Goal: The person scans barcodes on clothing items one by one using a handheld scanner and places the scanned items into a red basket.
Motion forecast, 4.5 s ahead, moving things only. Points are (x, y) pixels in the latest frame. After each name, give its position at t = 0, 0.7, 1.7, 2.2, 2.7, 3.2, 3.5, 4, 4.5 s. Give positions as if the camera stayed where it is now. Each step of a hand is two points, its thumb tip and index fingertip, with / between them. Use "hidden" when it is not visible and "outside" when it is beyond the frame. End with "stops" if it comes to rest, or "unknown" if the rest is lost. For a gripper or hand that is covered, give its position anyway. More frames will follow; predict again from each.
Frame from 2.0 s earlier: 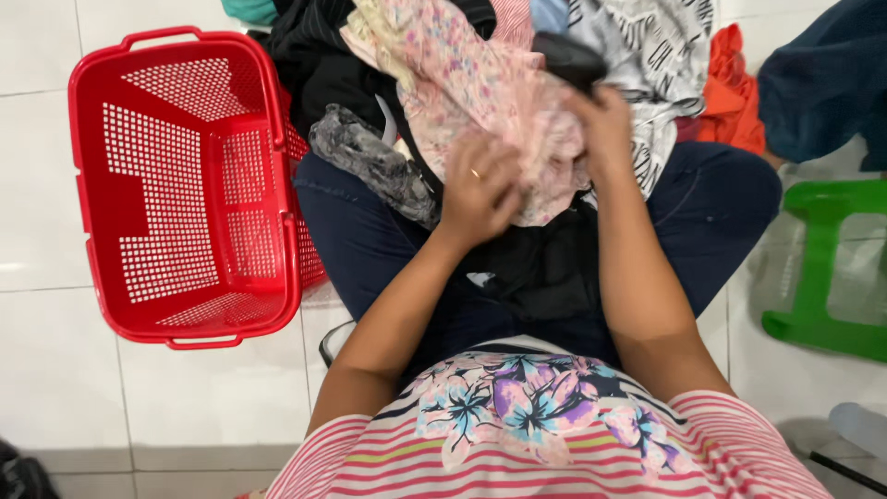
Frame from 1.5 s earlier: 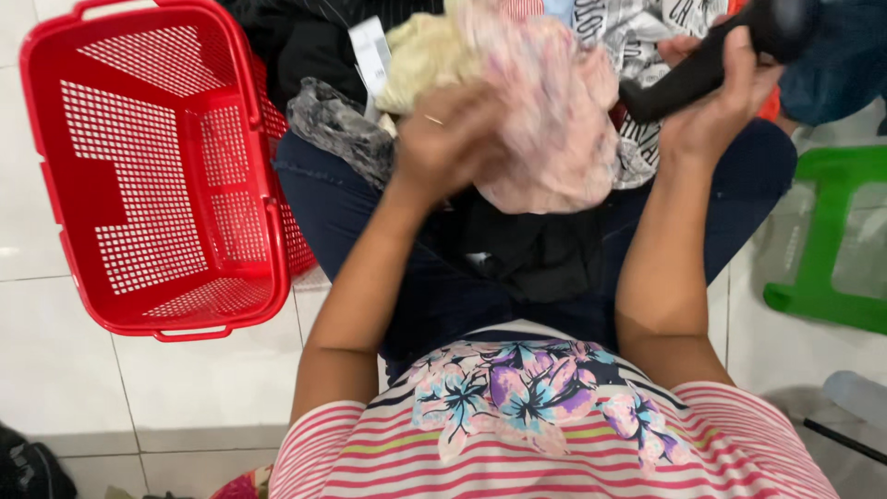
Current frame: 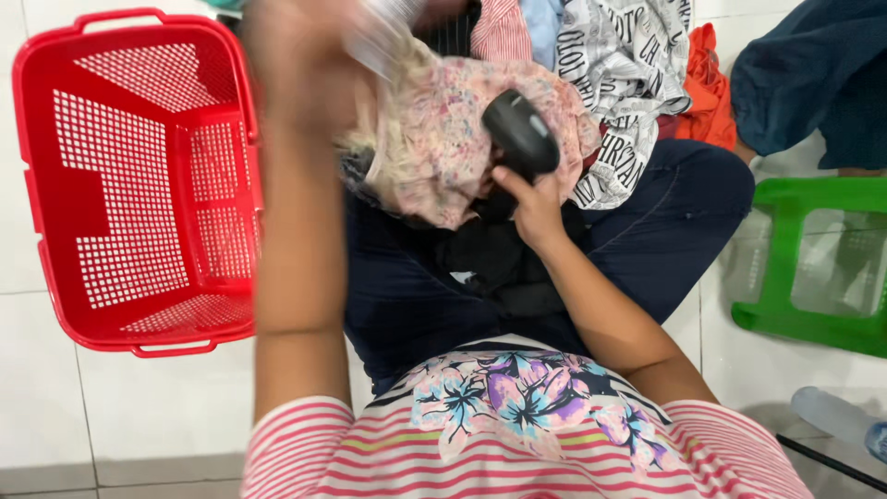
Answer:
black handheld barcode scanner: (521, 136) (576, 244) (556, 241) (547, 232) stops
right hand: (497, 175)/(500, 156) (553, 295)/(581, 260) (535, 289)/(561, 252) (532, 280)/(553, 246) (532, 282)/(553, 244) (533, 283)/(555, 245) (530, 284)/(553, 251) (531, 285)/(554, 258) (533, 284)/(557, 257)

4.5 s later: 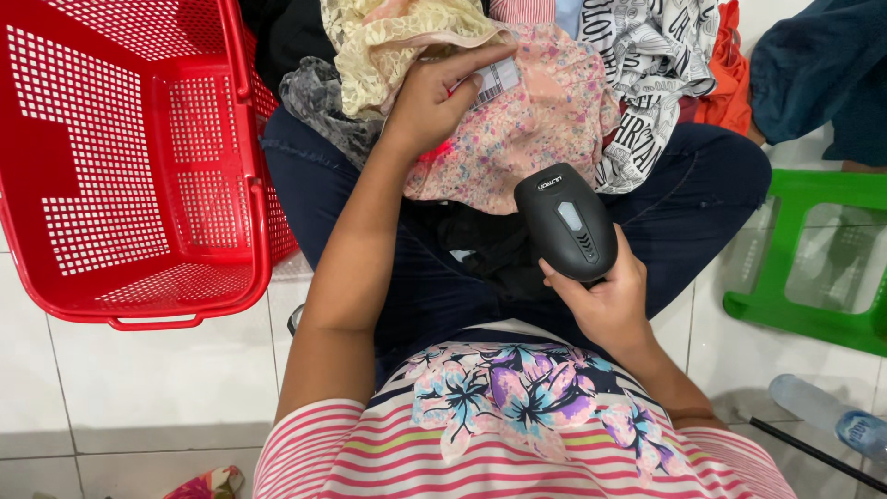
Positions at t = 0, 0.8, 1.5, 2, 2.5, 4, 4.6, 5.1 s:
black handheld barcode scanner: (565, 223) (555, 156) (657, 212) (562, 172) (553, 167) (542, 170) hidden hidden
pink floral garment with cream lace: (492, 114) (489, 95) (491, 92) (184, 190) (266, 185) (213, 153) stops
black pinstriped garment: hidden hidden hidden (437, 18) (437, 18) (454, 8) (513, 178) (505, 183)
left hand: (477, 88)/(514, 55) (485, 125)/(524, 92) (490, 147)/(498, 109) outside (176, 164)/(179, 146) (447, 11)/outside (536, 174)/(544, 153) (500, 115)/(508, 74)
right hand: (545, 271)/(572, 245) (534, 191)/(573, 149) (607, 252)/(598, 217) (541, 206)/(546, 201) (533, 200)/(540, 198) (525, 206)/(539, 192) (569, 186)/(568, 173) (569, 190)/(572, 172)

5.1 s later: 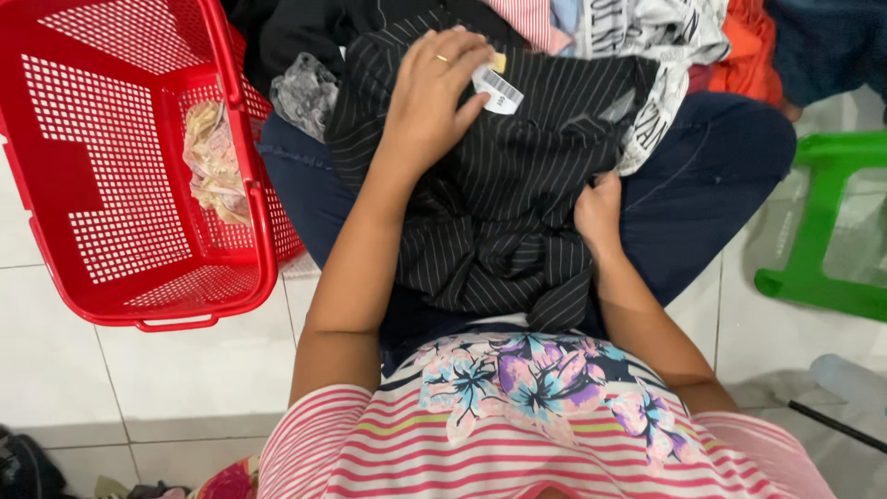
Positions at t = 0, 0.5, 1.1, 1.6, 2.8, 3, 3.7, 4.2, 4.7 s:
black handheld barcode scanner: hidden (566, 195) (551, 187) (558, 187) (564, 180) (564, 180) (627, 147) (604, 141) (590, 143)
black pinstriped garment: (499, 173) (477, 163) (468, 162) (471, 161) (471, 164) (470, 165) (492, 172) (393, 175) (413, 161)
left hand: (488, 103)/(492, 60) (442, 72)/(453, 55) (443, 72)/(455, 53) (446, 74)/(457, 55) (446, 76)/(455, 56) (446, 75)/(454, 56) (463, 148)/(468, 133) (211, 171)/(177, 149) (349, 182)/(309, 169)
right hand: (572, 175)/(575, 155) (546, 249)/(573, 215) (526, 239)/(544, 225) (534, 236)/(543, 237) (540, 230)/(554, 223) (539, 230)/(555, 222) (593, 190)/(606, 179) (579, 180)/(596, 172) (568, 181)/(581, 173)

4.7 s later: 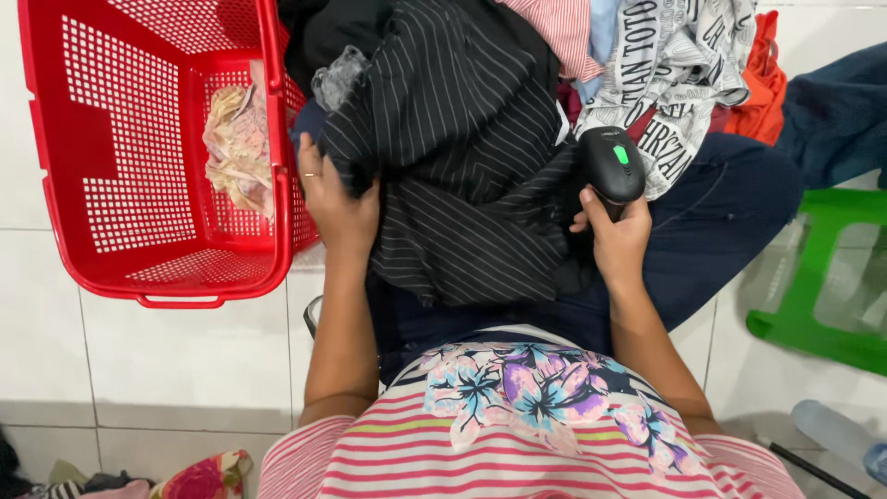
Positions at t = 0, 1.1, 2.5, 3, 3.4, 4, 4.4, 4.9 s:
black handheld barcode scanner: (611, 166) (611, 166) (602, 163) (600, 159) (601, 168) (594, 164) (593, 163) (585, 185)
black pinstriped garment: (450, 159) (343, 162) (222, 176) stops
gray mottled garment: (340, 76) (340, 76) (406, 113) (397, 104) (422, 92) (390, 115) (421, 84) (395, 104)
left hand: (376, 176)/(341, 158) (357, 199)/(347, 185) (375, 72)/(360, 61) (269, 23)/outside (443, 207)/(447, 188) (441, 251)/(446, 250) (480, 165)/(492, 120) (496, 100)/(507, 99)
right hand: (587, 200)/(600, 194) (586, 197)/(598, 193) (579, 197)/(594, 191) (579, 195)/(595, 192) (576, 198)/(590, 198) (571, 197)/(585, 197) (572, 197)/(588, 192) (561, 227)/(582, 217)

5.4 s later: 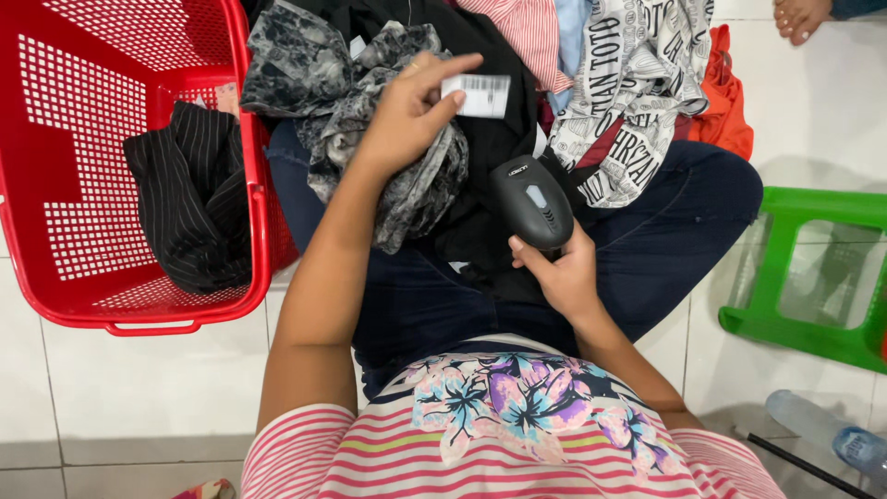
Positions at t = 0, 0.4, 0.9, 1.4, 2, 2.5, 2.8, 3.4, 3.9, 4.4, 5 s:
black handheld barcode scanner: (532, 202) (520, 156) (543, 197) (553, 217) (560, 218) (563, 218) (564, 218) (566, 219) (566, 219) (537, 180) (529, 176)
gray mottled garment: (360, 118) (372, 116) (364, 124) (364, 122) (365, 123) (366, 124) (367, 124) (369, 125) (372, 125) (380, 127) (370, 146)
left hand: (462, 97)/(477, 63) (470, 112)/(480, 89) (453, 126)/(458, 104) (453, 125)/(452, 94) (453, 124)/(453, 94) (452, 122)/(451, 94) (451, 123)/(453, 95) (450, 122)/(453, 97) (450, 122)/(454, 100) (495, 168)/(441, 102) (312, 199)/(281, 186)
right hand: (515, 249)/(533, 234) (503, 195)/(514, 186) (520, 248)/(529, 241) (532, 271)/(551, 259) (538, 272)/(559, 261) (541, 270)/(561, 259) (542, 269)/(561, 260) (543, 269)/(563, 261) (544, 269)/(563, 263) (519, 222)/(542, 209) (522, 207)/(540, 199)

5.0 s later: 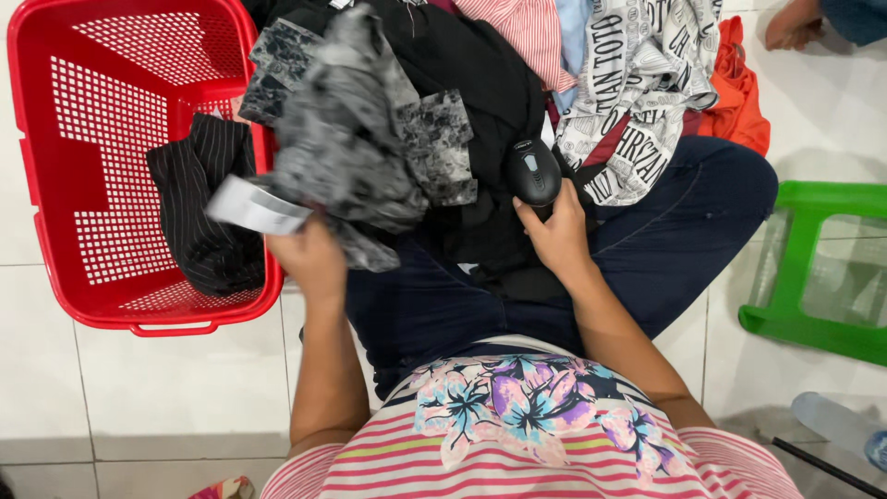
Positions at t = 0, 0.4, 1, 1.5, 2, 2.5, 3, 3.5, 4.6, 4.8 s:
black handheld barcode scanner: (532, 173) (530, 173) (529, 173) (531, 170) (529, 170) (530, 171) (531, 169) (530, 169) (532, 179) (540, 195)
gray mottled garment: (353, 146) (284, 139) (287, 141) (227, 138) (229, 135) (218, 156) (227, 95) stops
cream, red and black patterned garment with tag: hidden hidden (391, 134) (391, 134) (391, 134) (391, 134) (391, 134) (413, 137) (428, 178) (430, 180)
left hand: (317, 201)/(286, 189) (211, 196)/(185, 201) (298, 203)/(194, 177) (229, 181)/(214, 169) (281, 165)/(242, 131) (181, 142)/(182, 141) (245, 119)/(229, 118) (396, 67)/(398, 62) (477, 125)/(506, 63) (475, 128)/(508, 73)
right hand: (525, 204)/(544, 196) (521, 205)/(541, 194) (517, 208)/(538, 194) (522, 201)/(541, 194) (522, 200)/(539, 191) (518, 203)/(536, 193) (518, 204)/(536, 193) (518, 203)/(534, 193) (519, 214)/(542, 205) (522, 233)/(542, 203)

